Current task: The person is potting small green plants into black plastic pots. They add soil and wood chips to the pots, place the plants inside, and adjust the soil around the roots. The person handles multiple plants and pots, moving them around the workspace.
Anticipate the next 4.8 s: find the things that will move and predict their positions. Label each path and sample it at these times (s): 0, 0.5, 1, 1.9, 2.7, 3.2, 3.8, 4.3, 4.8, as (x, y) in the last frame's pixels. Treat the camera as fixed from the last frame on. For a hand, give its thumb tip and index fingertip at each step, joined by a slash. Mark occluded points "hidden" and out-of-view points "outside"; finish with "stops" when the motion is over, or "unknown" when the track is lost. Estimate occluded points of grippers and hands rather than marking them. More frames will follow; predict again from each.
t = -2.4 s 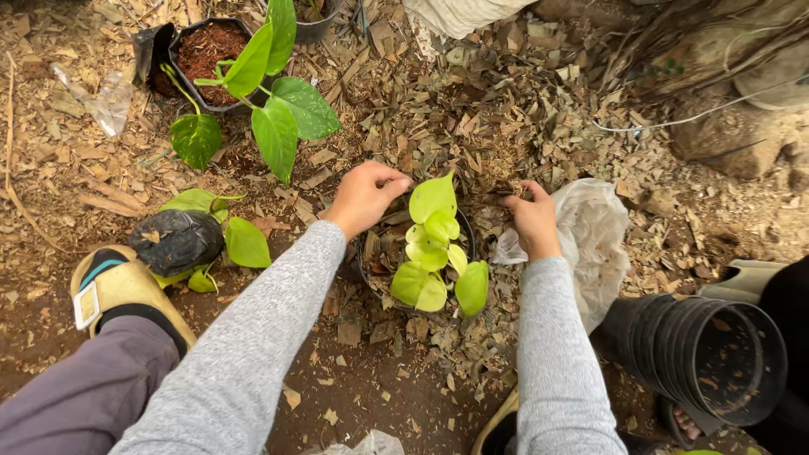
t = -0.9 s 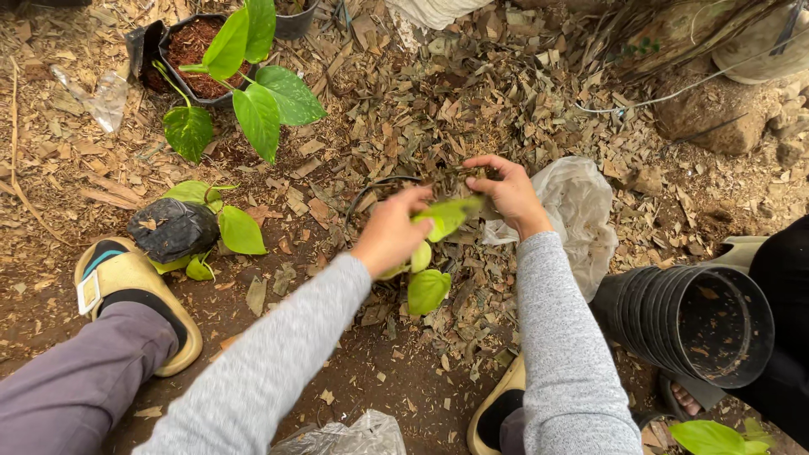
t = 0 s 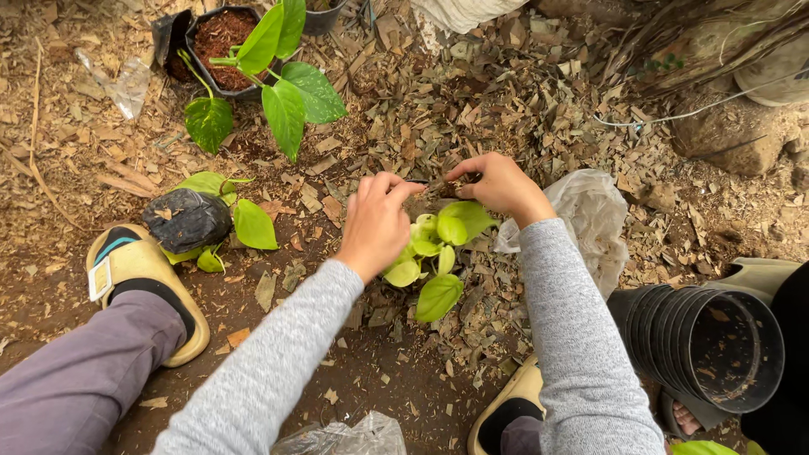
left hand: (399, 215)/(420, 194) (395, 221)/(399, 201) (381, 222)/(413, 190) (413, 192)/(402, 165) (391, 199)/(388, 193) (381, 245)/(376, 210) (392, 231)/(385, 225) (357, 238)/(351, 205) (361, 220)/(367, 186)
right hand: (458, 196)/(445, 182) (491, 207)/(491, 178) (445, 245)/(454, 217) (499, 216)/(501, 205) (498, 176)/(502, 171) (503, 264)/(506, 257) (454, 243)/(451, 234) (427, 270)/(424, 259) (445, 255)/(458, 232)

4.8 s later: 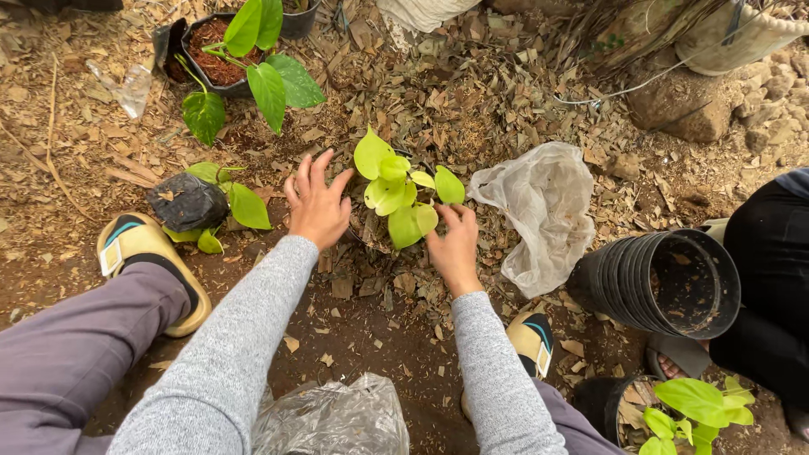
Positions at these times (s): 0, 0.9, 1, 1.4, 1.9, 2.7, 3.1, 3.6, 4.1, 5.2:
small plant in black polybag: (187, 203) (187, 203) (187, 203) (187, 203) (187, 203) (187, 203) (187, 203) (187, 203) (187, 203) (242, 202)
left hand: (347, 201)/(350, 171) (344, 214)/(330, 214) (341, 214)/(329, 216) (349, 219)/(339, 228) (355, 200)/(340, 191) (346, 205)/(355, 173) (359, 195)/(373, 163) (347, 196)/(343, 178) (318, 231)/(303, 207) (210, 198)/(248, 194)
right hand: (426, 228)/(436, 207) (437, 221)/(440, 216) (441, 214)/(445, 210) (423, 237)/(428, 227) (412, 236)/(417, 227) (418, 232)/(437, 204) (413, 217)/(416, 181) (446, 232)/(451, 214) (411, 258)/(409, 254) (301, 228)/(307, 200)

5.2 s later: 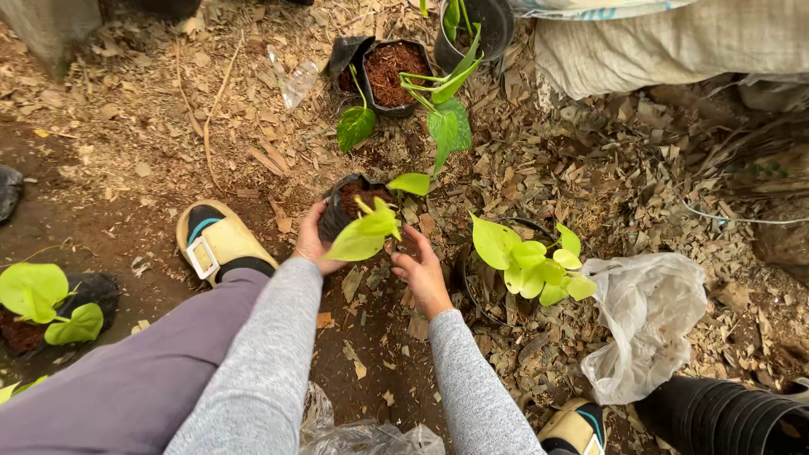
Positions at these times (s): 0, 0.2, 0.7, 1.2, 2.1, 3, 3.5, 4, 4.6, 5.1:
small plant in black polybag: (356, 215) (360, 214) (311, 212) (309, 201) (533, 133) (672, 157) (664, 155) (648, 156) (647, 158) (631, 152)
leafy plant cutting: (408, 187) (408, 187) (390, 206) (387, 194) (694, 220) (776, 215) (768, 191) (717, 200) (746, 204) (725, 198)
left hand: (323, 198)/(355, 202) (324, 201)/(365, 199) (278, 205)/(312, 199) (284, 208)/(310, 198) (485, 80)/(523, 114) (624, 134)/(622, 136) (619, 144)/(600, 140) (615, 166)/(584, 100) (648, 120)/(609, 101) (645, 109)/(584, 105)
right hand: (398, 254)/(409, 226) (389, 248)/(397, 213) (412, 224)/(411, 212) (403, 195)/(402, 182) (779, 199)/(792, 147) outside outside (726, 167)/(750, 136) (726, 168)/(749, 150) (700, 180)/(710, 164)

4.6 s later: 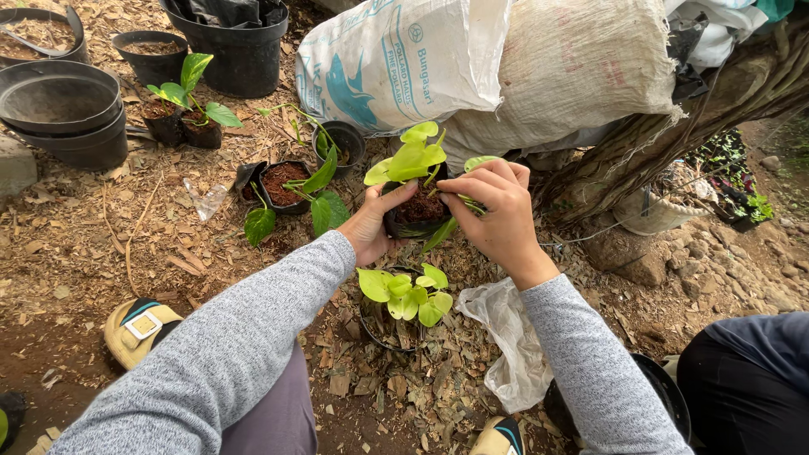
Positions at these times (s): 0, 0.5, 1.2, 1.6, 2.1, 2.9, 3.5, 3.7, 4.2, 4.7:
small plant in black polybag: (415, 202) (410, 202) (407, 207) (407, 209) (409, 209) (402, 210) (402, 213) stops
leafy plant cutting: (455, 212) (449, 212) (441, 228) (438, 236) (443, 221) (430, 239) (427, 241) (484, 185) (430, 233) (472, 174)
left hand: (411, 184)/(408, 181) (410, 179)/(398, 186) (413, 185)/(398, 193) (413, 188)/(396, 197) (412, 190)/(388, 199) (415, 196)/(380, 197) (412, 196)/(376, 196) (415, 198)/(378, 198) (406, 197)/(372, 197) (409, 205)/(385, 201)
right hand: (443, 198)/(442, 187) (439, 207)/(434, 197) (436, 216)/(431, 209) (432, 222)/(425, 214) (443, 221)/(441, 200) (422, 222)/(421, 215) stops

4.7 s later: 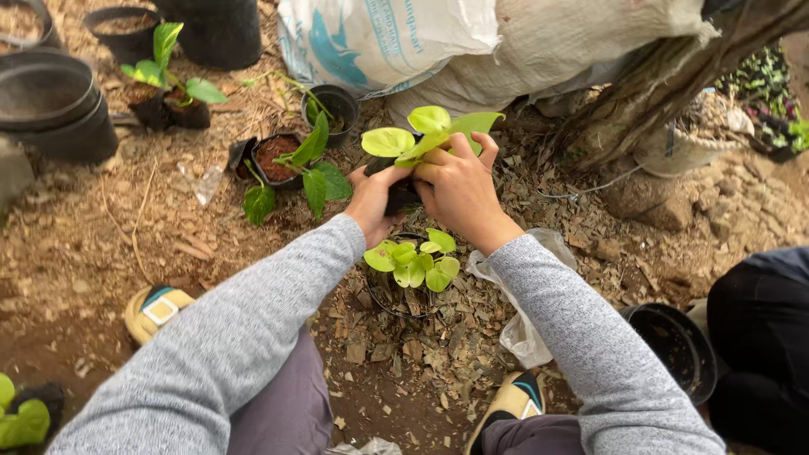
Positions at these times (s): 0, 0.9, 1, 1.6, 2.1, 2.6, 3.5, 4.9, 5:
small plant in black polybag: (397, 181) (414, 190) (413, 188) (317, 134) (130, 128) (285, 160) (323, 193) (128, 174) (123, 180)
leafy plant cutting: (470, 126) (493, 148) (500, 151) (373, 95) (223, 78) (347, 140) (356, 167) (135, 153) (136, 157)
left hand: (405, 167)/(382, 165) (407, 182)/(394, 170) (410, 182)/(403, 172) (306, 110)/(321, 112) (198, 135)/(82, 97) (290, 165)/(258, 144) (310, 198)/(333, 195) (141, 194)/(142, 202) (138, 196)/(137, 206)
right hand: (419, 183)/(418, 176) (452, 206)/(432, 181) (447, 207)/(428, 184) (486, 116)/(467, 92) (276, 137)/(246, 95) (381, 143)/(362, 130) (402, 121)/(406, 109) (376, 202)/(375, 203) (374, 203)/(373, 203)

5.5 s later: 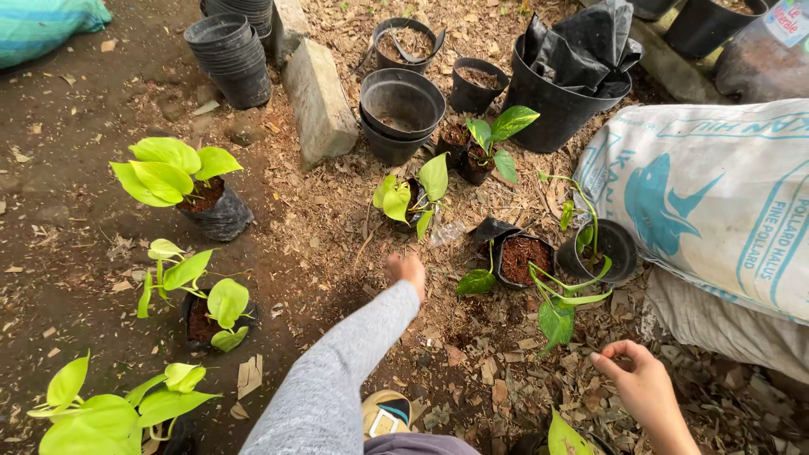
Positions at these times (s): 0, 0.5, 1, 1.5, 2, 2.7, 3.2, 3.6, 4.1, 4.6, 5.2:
leafy lime plant in black polybag: (139, 423) (139, 423) (139, 423) (139, 423) (139, 423) (139, 423) (147, 440) (296, 317) outside outside outside
left hand: (414, 255)/(394, 254) (516, 250)/(499, 226) (667, 226)/(620, 169) (564, 240)/(526, 193) (360, 285)/(349, 262) (209, 435)/(200, 446) (155, 414)/(161, 426) (248, 281)/(269, 250) (707, 378)/(698, 381) outside/(680, 434) outside/(668, 441)
right hand: (597, 359)/(606, 360) (637, 340)/(645, 326) (663, 336)/(669, 317) (634, 319)/(639, 304) (445, 374)/(445, 350) (398, 403)/(393, 381) (396, 403)/(392, 383) (467, 353)/(471, 317) outside/(719, 450) outside outside

